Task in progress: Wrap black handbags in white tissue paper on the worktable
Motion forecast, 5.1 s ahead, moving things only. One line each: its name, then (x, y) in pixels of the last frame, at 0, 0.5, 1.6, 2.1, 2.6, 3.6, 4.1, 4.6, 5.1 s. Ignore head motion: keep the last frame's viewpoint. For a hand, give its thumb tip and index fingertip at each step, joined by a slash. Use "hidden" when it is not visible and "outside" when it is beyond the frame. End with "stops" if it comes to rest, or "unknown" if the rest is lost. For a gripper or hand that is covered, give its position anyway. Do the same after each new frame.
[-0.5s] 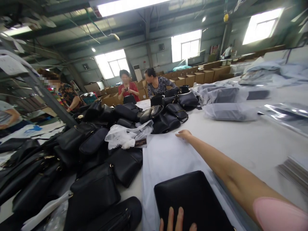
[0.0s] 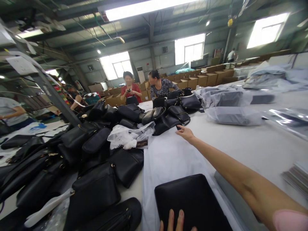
white tissue paper sheet: (176, 168) (176, 170) outside outside outside outside outside outside outside
right hand: (176, 133)/(177, 126) (183, 135)/(180, 135) (181, 148)/(180, 130) (178, 155)/(169, 146) outside/(182, 230) unknown

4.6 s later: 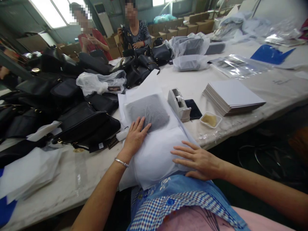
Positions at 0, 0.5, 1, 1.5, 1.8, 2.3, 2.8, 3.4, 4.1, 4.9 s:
white tissue paper sheet: (153, 136) (152, 136) (151, 132) (146, 106) (143, 103) (145, 105) (152, 127) (153, 129) (151, 128) (154, 130)
left hand: (146, 132)/(151, 124) (145, 132)/(150, 124) (144, 132)/(150, 124) (132, 119)/(141, 119) (125, 120)/(136, 118) (133, 121)/(136, 125) (137, 139)/(143, 133) (138, 146)/(142, 143) (139, 128)/(146, 121) (140, 130)/(139, 118)
right hand: (186, 173)/(174, 162) (179, 163)/(173, 163) (169, 144)/(162, 146) (151, 98)/(146, 101) (140, 92)/(146, 97) (159, 89)/(158, 78) (170, 129)/(163, 130) (155, 125)/(147, 126) (154, 128)/(149, 128) (163, 123)/(155, 111)

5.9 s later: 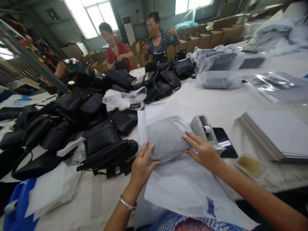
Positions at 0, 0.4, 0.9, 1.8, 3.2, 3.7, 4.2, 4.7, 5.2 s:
black leather handbag: (167, 139) (168, 137) (174, 139) (171, 139) (171, 142) stops
white tissue paper sheet: (176, 167) (173, 155) (176, 156) (174, 157) (176, 153) (177, 153) (176, 170) stops
left hand: (157, 160)/(153, 145) (148, 155)/(152, 145) (151, 158)/(154, 148) (153, 158)/(155, 147) (146, 165)/(156, 159) (168, 182)/(166, 169) (169, 198)/(177, 185) (165, 201)/(174, 195) (162, 191)/(172, 188)
right hand: (185, 149)/(183, 135) (198, 145)/(184, 135) (206, 145)/(201, 136) (197, 154)/(193, 141) unknown

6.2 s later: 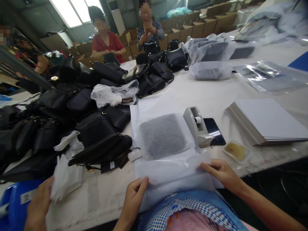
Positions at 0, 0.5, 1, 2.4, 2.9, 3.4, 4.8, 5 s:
white tissue paper sheet: (167, 157) (167, 155) (168, 155) (164, 141) (164, 139) (162, 138) (160, 136) (161, 135)
left hand: (148, 178)/(151, 188) (148, 178)/(137, 163) (170, 188)/(172, 174) (145, 157)/(148, 151) (143, 148)/(144, 149) (143, 145)/(143, 151) (161, 128)/(158, 113) (161, 130)/(158, 113)
right hand: (200, 166)/(197, 170) (200, 165)/(201, 146) (201, 166)/(196, 157) (186, 139)/(184, 138) (182, 135)/(184, 140) (170, 134)/(170, 126) (161, 134)/(162, 136) (160, 134)/(162, 135)

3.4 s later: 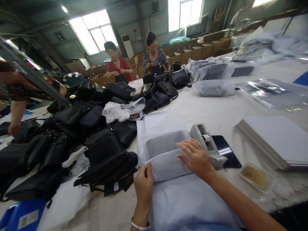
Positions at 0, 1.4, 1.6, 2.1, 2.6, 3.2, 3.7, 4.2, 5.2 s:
white tissue paper sheet: (170, 158) (168, 155) (169, 155) (168, 155) (168, 155) (174, 169) (175, 172) (174, 171) (173, 165)
left hand: (150, 165)/(151, 172) (169, 146)/(165, 130) (169, 148)/(165, 131) (167, 144)/(165, 129) (168, 144)/(166, 131) (177, 170)/(182, 154) (175, 172)/(181, 157) (178, 174)/(181, 157) (160, 191)/(166, 188)
right hand: (179, 154)/(178, 145) (169, 154)/(170, 155) (169, 154)/(170, 155) (167, 150)/(170, 149) (172, 152)/(173, 152) (188, 195)/(189, 198) unknown

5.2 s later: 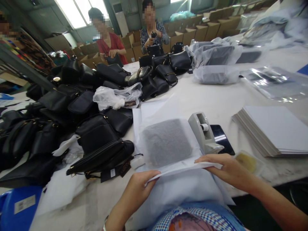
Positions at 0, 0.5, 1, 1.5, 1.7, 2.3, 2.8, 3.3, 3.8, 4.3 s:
white tissue paper sheet: (170, 154) (168, 144) (166, 143) (167, 144) (166, 142) (166, 142) (167, 144) (166, 142) stops
piece of clear tape: hidden hidden hidden hidden hidden hidden hidden (222, 155) (206, 150) (171, 133)
left hand: (157, 179)/(163, 175) (150, 148)/(150, 148) (151, 147)/(149, 139) (167, 151)/(172, 142) (166, 150)/(172, 142) (162, 147)/(171, 141) (165, 149)/(171, 142) stops
right hand: (204, 165)/(197, 164) (187, 136)/(189, 142) (183, 135)/(191, 141) (181, 144)/(179, 134) (202, 144)/(200, 137) (216, 141)/(209, 141) (235, 154)/(221, 150) (225, 156)/(221, 160) (210, 151)/(210, 152) (172, 136)/(175, 132)

